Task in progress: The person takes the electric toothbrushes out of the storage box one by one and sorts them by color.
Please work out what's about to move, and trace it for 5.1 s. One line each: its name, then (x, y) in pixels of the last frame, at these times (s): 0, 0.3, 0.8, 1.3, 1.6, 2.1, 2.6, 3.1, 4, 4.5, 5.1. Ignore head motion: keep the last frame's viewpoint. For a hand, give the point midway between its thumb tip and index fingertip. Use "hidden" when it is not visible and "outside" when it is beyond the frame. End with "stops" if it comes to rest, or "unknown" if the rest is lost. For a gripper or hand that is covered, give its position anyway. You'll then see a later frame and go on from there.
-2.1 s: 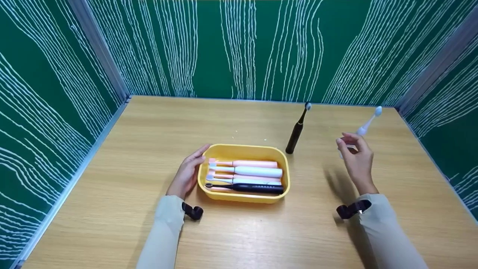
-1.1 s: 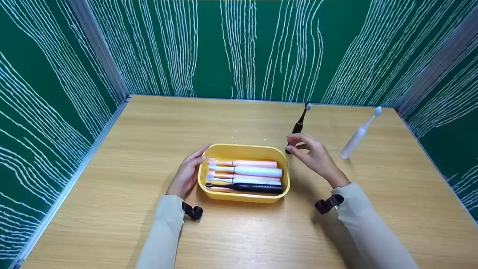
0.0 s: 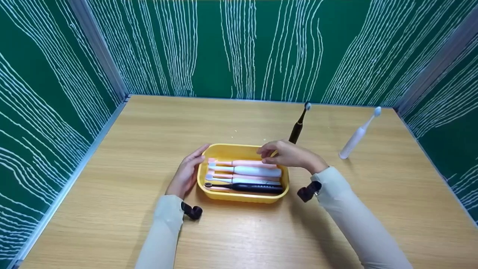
white electric toothbrush: (249, 171) (249, 171) (249, 171) (249, 171) (249, 171) (250, 170) (250, 171) (249, 171) (250, 168) (251, 165) (253, 161)
right hand: (270, 157) (268, 160) (266, 163) (266, 166) (266, 167) (266, 170) (264, 172) (264, 172) (268, 171) (268, 168) (268, 164)

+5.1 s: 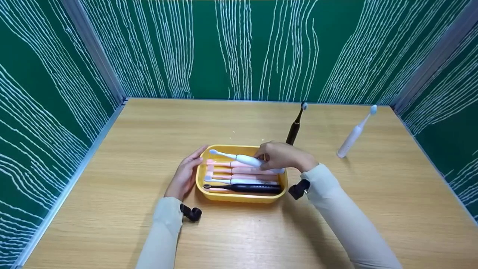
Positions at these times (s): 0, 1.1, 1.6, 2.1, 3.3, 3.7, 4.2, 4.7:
white electric toothbrush: (251, 161) (259, 155) (270, 151) (281, 148) (320, 139) (330, 141) (341, 143) (353, 142)
right hand: (266, 164) (275, 158) (285, 154) (295, 153) (330, 145) (339, 147) (349, 147) (358, 146)

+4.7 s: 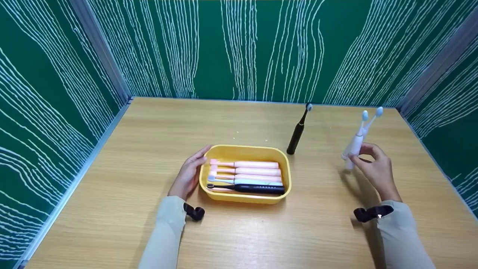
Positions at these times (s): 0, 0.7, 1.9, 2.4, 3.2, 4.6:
white electric toothbrush: (357, 145) (369, 144) stops
right hand: (362, 149) (373, 149) (373, 146) (374, 145) (373, 144) (383, 145)

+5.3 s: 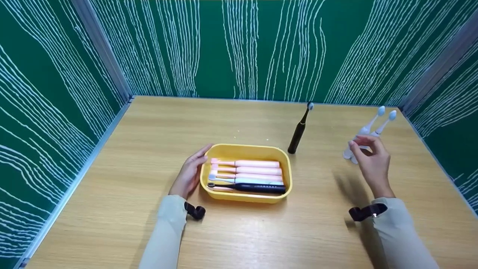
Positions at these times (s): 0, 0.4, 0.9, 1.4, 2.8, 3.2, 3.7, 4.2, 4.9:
right hand: (363, 138) (335, 139) (300, 139) (282, 141) (265, 152) (264, 156) (264, 162) stops

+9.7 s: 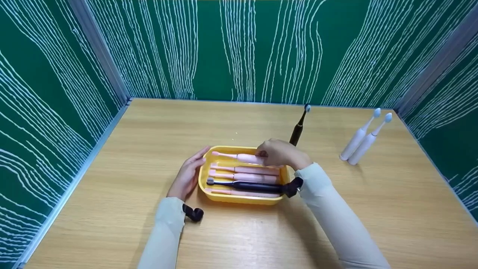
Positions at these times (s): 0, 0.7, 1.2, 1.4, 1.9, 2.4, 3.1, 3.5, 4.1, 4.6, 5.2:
pink electric toothbrush: (251, 158) (257, 151) (268, 147) (273, 146) (287, 145) (301, 145) (325, 148) (345, 149) (373, 150) (391, 156) (400, 160)
right hand: (268, 160) (276, 153) (287, 150) (291, 150) (304, 151) (317, 153) (336, 156) (355, 155) (377, 156) (393, 160) (402, 163)

